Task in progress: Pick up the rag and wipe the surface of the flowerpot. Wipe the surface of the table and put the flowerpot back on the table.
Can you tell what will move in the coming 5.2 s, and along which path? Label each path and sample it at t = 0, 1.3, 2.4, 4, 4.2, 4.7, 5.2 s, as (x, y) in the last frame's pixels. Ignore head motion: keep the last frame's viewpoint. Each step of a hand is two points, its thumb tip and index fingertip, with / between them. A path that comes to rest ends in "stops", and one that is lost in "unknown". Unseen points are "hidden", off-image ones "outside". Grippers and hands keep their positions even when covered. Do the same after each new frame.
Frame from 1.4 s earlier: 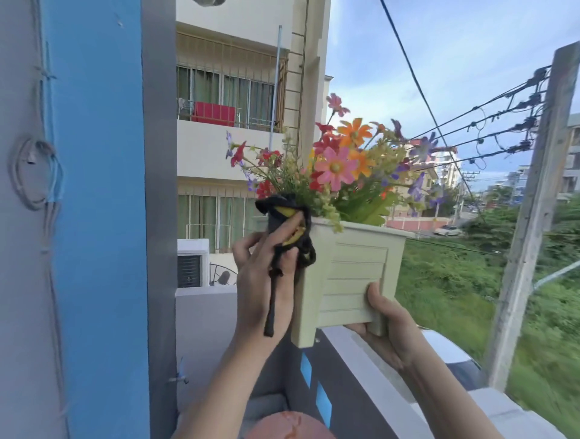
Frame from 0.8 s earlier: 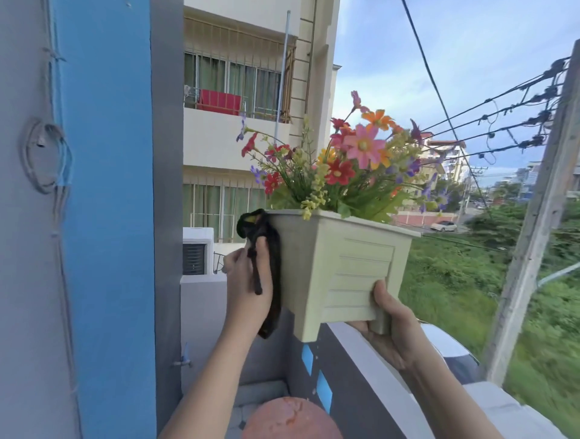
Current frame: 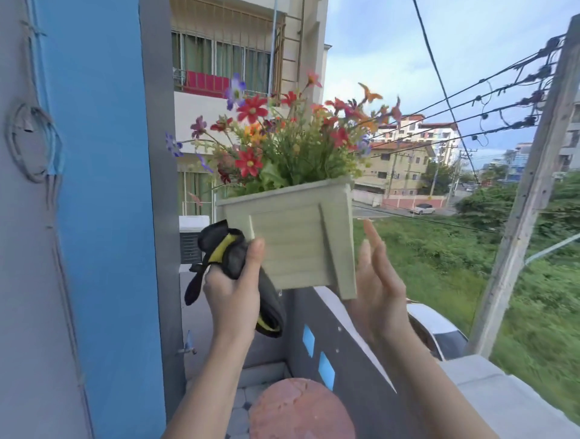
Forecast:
pale green flowerpot with colorful flowers: (288, 217) (365, 221) (408, 247) (401, 343) (401, 343) (404, 344) (406, 345)
dark gray and yellow rag: (237, 272) (317, 276) (375, 291) (362, 377) (334, 391) (294, 422) outside
left hand: (258, 239)/(252, 259) (286, 296)/(334, 266) (388, 269)/(380, 278) (367, 364)/(365, 363) (340, 368)/(336, 370) outside/(299, 428) outside
right hand: (374, 245)/(353, 219) (377, 246)/(400, 228) (423, 265)/(432, 249) (409, 362)/(414, 365) (409, 359)/(413, 365) (411, 364)/(413, 369) (412, 360)/(413, 372)

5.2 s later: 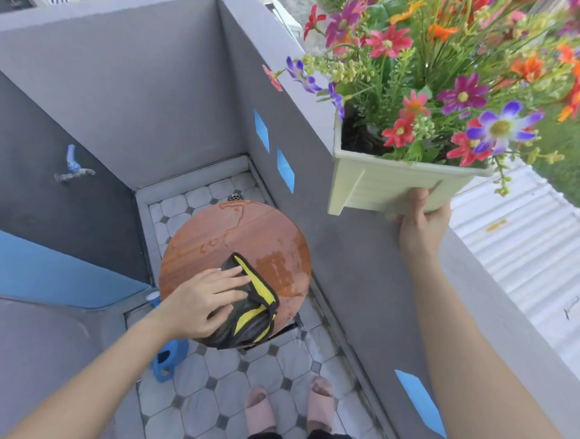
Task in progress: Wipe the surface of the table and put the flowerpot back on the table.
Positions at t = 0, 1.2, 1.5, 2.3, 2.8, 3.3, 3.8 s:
pale green flowerpot with colorful flowers: (417, 147) (413, 147) (415, 145) (415, 142) (408, 139) stops
dark gray and yellow rag: (240, 308) (272, 234) (249, 226) (171, 264) (124, 295) (196, 254) (229, 265)
left hand: (233, 304)/(246, 296) (291, 240)/(298, 224) (268, 220)/(264, 200) (167, 257)/(153, 262) (111, 285)/(108, 308) (209, 262)/(192, 247) (247, 275)/(245, 253)

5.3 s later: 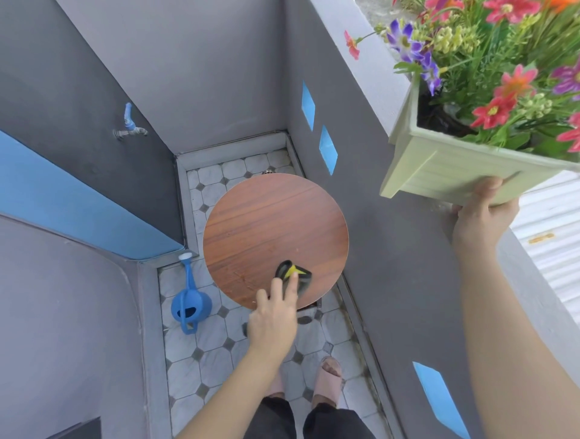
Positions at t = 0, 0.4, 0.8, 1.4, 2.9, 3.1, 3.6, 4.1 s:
pale green flowerpot with colorful flowers: (485, 129) (482, 128) (483, 127) (492, 129) (504, 119) (498, 124) (356, 148) (268, 224)
dark gray and yellow rag: (288, 285) (179, 294) (326, 285) (276, 234) (197, 238) (198, 248) (190, 249) (200, 253)
left hand: (284, 308)/(284, 278) (175, 276)/(168, 260) (332, 267)/(330, 253) (263, 242)/(261, 225) (187, 227)/(181, 226) (193, 232)/(189, 228) (188, 238)/(176, 239) (205, 235)/(206, 239)
right hand: (500, 167)/(490, 169) (500, 171)/(491, 173) (501, 166)/(487, 171) (496, 169)/(481, 173) (513, 164)/(492, 166) (511, 170)/(496, 159) (375, 192)/(365, 190) (303, 240)/(305, 223)

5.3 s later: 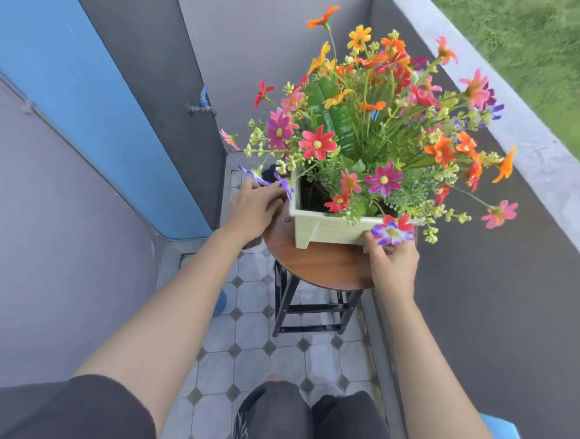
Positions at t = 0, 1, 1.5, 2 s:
pale green flowerpot with colorful flowers: (355, 186) (361, 171) stops
dark gray and yellow rag: (267, 186) (452, 340) outside outside
left hand: (276, 197)/(281, 196) (488, 351)/(472, 315) outside outside
right hand: (366, 232)/(373, 243) (518, 311)/(495, 315) outside outside

